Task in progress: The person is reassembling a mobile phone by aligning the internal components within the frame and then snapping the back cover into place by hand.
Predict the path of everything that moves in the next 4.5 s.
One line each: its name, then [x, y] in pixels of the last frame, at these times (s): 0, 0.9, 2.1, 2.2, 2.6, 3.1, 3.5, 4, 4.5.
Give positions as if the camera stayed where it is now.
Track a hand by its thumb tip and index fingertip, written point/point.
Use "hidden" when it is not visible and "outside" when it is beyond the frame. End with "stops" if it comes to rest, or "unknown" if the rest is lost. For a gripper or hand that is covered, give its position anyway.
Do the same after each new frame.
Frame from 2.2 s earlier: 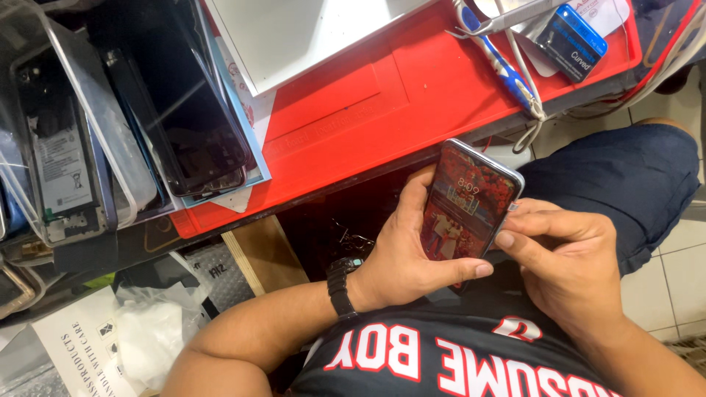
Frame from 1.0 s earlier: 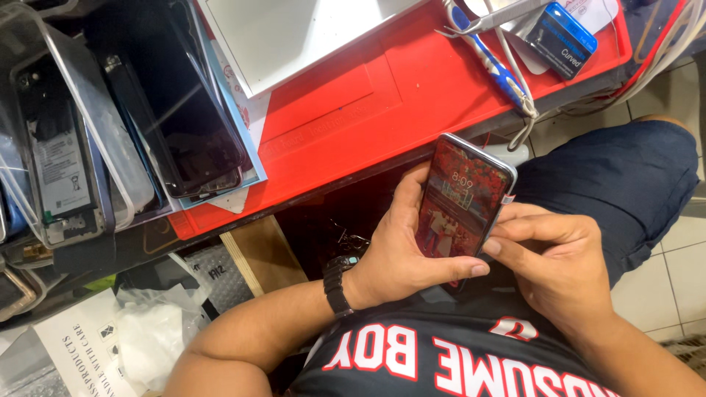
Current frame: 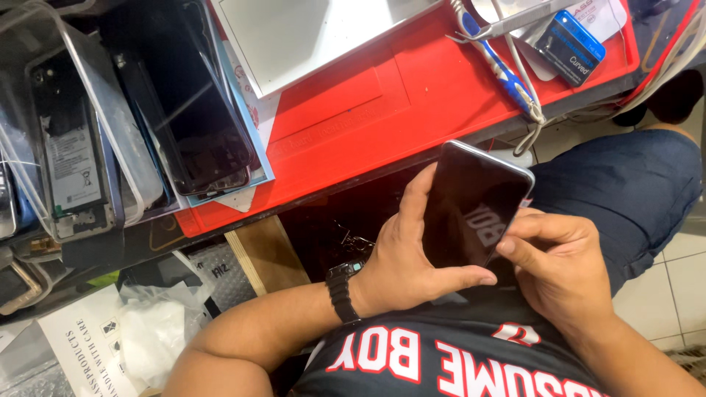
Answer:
left hand: [485, 282]/[440, 162] [488, 276]/[419, 154] [488, 276]/[423, 150] stops
right hand: [504, 244]/[502, 237] [511, 231]/[498, 219] [509, 234]/[499, 228] [509, 234]/[498, 227] [511, 232]/[499, 232] [507, 234]/[497, 230] [519, 227]/[497, 225] [510, 229]/[497, 235] [501, 237]/[495, 233]

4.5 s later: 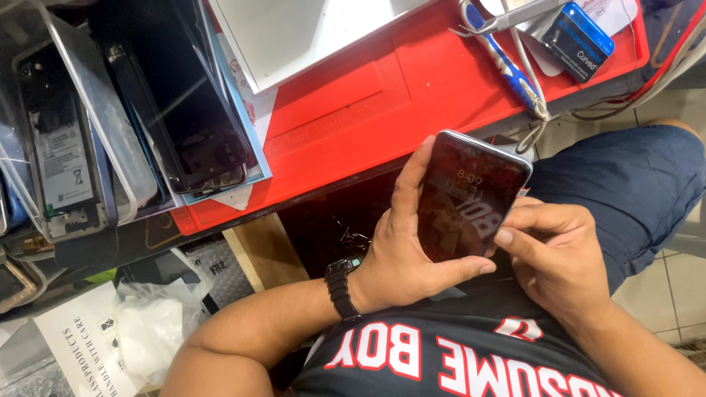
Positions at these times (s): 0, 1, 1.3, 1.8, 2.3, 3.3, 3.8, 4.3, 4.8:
right hand: [504, 236]/[498, 232] [509, 225]/[500, 233] [509, 224]/[498, 228] [509, 226]/[499, 230] [507, 223]/[502, 214] [505, 225]/[502, 217] [506, 226]/[505, 216] [511, 217]/[507, 222] [512, 216]/[509, 220]

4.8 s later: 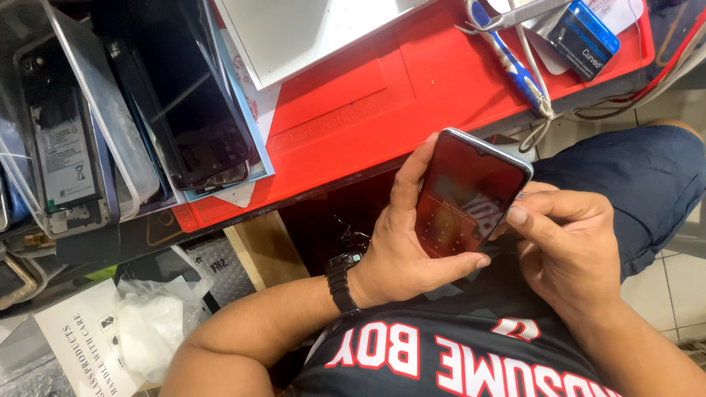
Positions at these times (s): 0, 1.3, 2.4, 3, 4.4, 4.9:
smartphone: [470, 195] [469, 195] [469, 192] [470, 192] [531, 218] [536, 213]
left hand: [479, 263]/[429, 143] [480, 264]/[428, 143] [483, 265]/[429, 143] [486, 264]/[428, 141] [468, 301]/[498, 221] [467, 280]/[489, 239]
right hand: [516, 216]/[513, 220] [508, 226]/[506, 218] [507, 230]/[505, 218] [504, 234]/[503, 225] [509, 264]/[542, 169] [482, 274]/[575, 169]

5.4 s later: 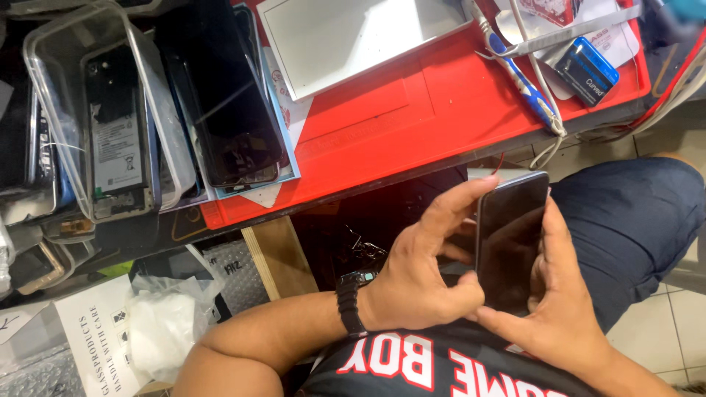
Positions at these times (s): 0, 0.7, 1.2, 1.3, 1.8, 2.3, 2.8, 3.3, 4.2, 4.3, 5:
smartphone: [512, 245] [510, 255] [511, 257] [503, 250] [459, 214] [442, 175] [418, 130] [422, 134] [405, 84] [398, 96] [320, 43]
blue phone back cover: hidden hidden hidden hidden hidden hidden hidden hidden [395, 72] [380, 66] [305, 36]
left hand: [471, 283]/[484, 179] [472, 260]/[475, 202] [491, 295]/[493, 190] [489, 288]/[485, 189] [442, 281]/[414, 143] [374, 186]/[373, 66] [342, 136]/[350, 49] [342, 134]/[361, 67] [379, 199]/[349, 84] [343, 185]/[346, 79] [283, 110]/[334, 34]
right hand: [477, 309]/[537, 188] [481, 321]/[532, 199] [490, 321]/[519, 206] [486, 315]/[513, 204] [468, 308]/[486, 194] [462, 249]/[465, 131] [436, 199]/[441, 84] [436, 196]/[446, 89] [441, 171]/[440, 41] [429, 184]/[427, 47] [349, 105]/[296, 1]

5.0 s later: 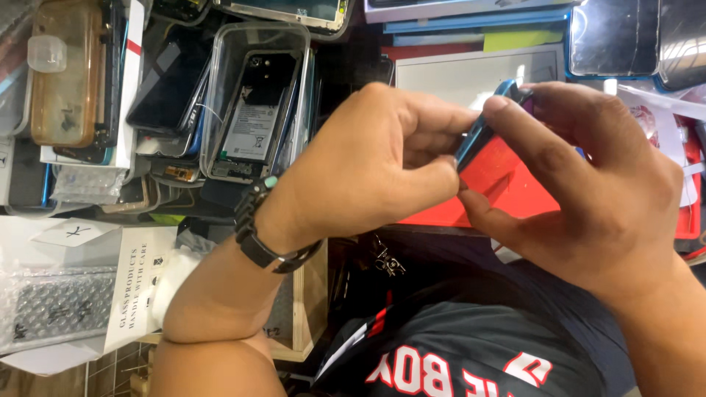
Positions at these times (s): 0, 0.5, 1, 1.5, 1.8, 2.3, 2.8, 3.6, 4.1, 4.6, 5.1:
smartphone: [492, 132] [518, 120] [546, 96] [568, 104] [570, 115] [594, 132] [600, 136] [561, 177] [519, 220] [553, 175] [538, 187]
blue phone back cover: [482, 124] [509, 103] [547, 74] [568, 94] [571, 103] [592, 122] [594, 117] [548, 135] [490, 158] [492, 191] [476, 196]
left hand: [447, 168]/[504, 130] [475, 151]/[504, 116] [493, 121]/[538, 58] [502, 165]/[520, 117] [506, 164]/[522, 121] [514, 166]/[532, 135] [506, 169]/[533, 137] [458, 149]/[482, 126] [429, 167]/[439, 155] [421, 169]/[411, 183] [414, 186]/[431, 170]
right hand: [476, 176]/[496, 104] [492, 166]/[535, 92] [521, 156]/[589, 88] [529, 155]/[611, 86] [557, 159]/[622, 103] [622, 125]/[640, 106] [661, 137]/[661, 103] [589, 210]/[664, 143] [541, 245]/[611, 192] [553, 233]/[630, 198] [525, 241]/[609, 215]

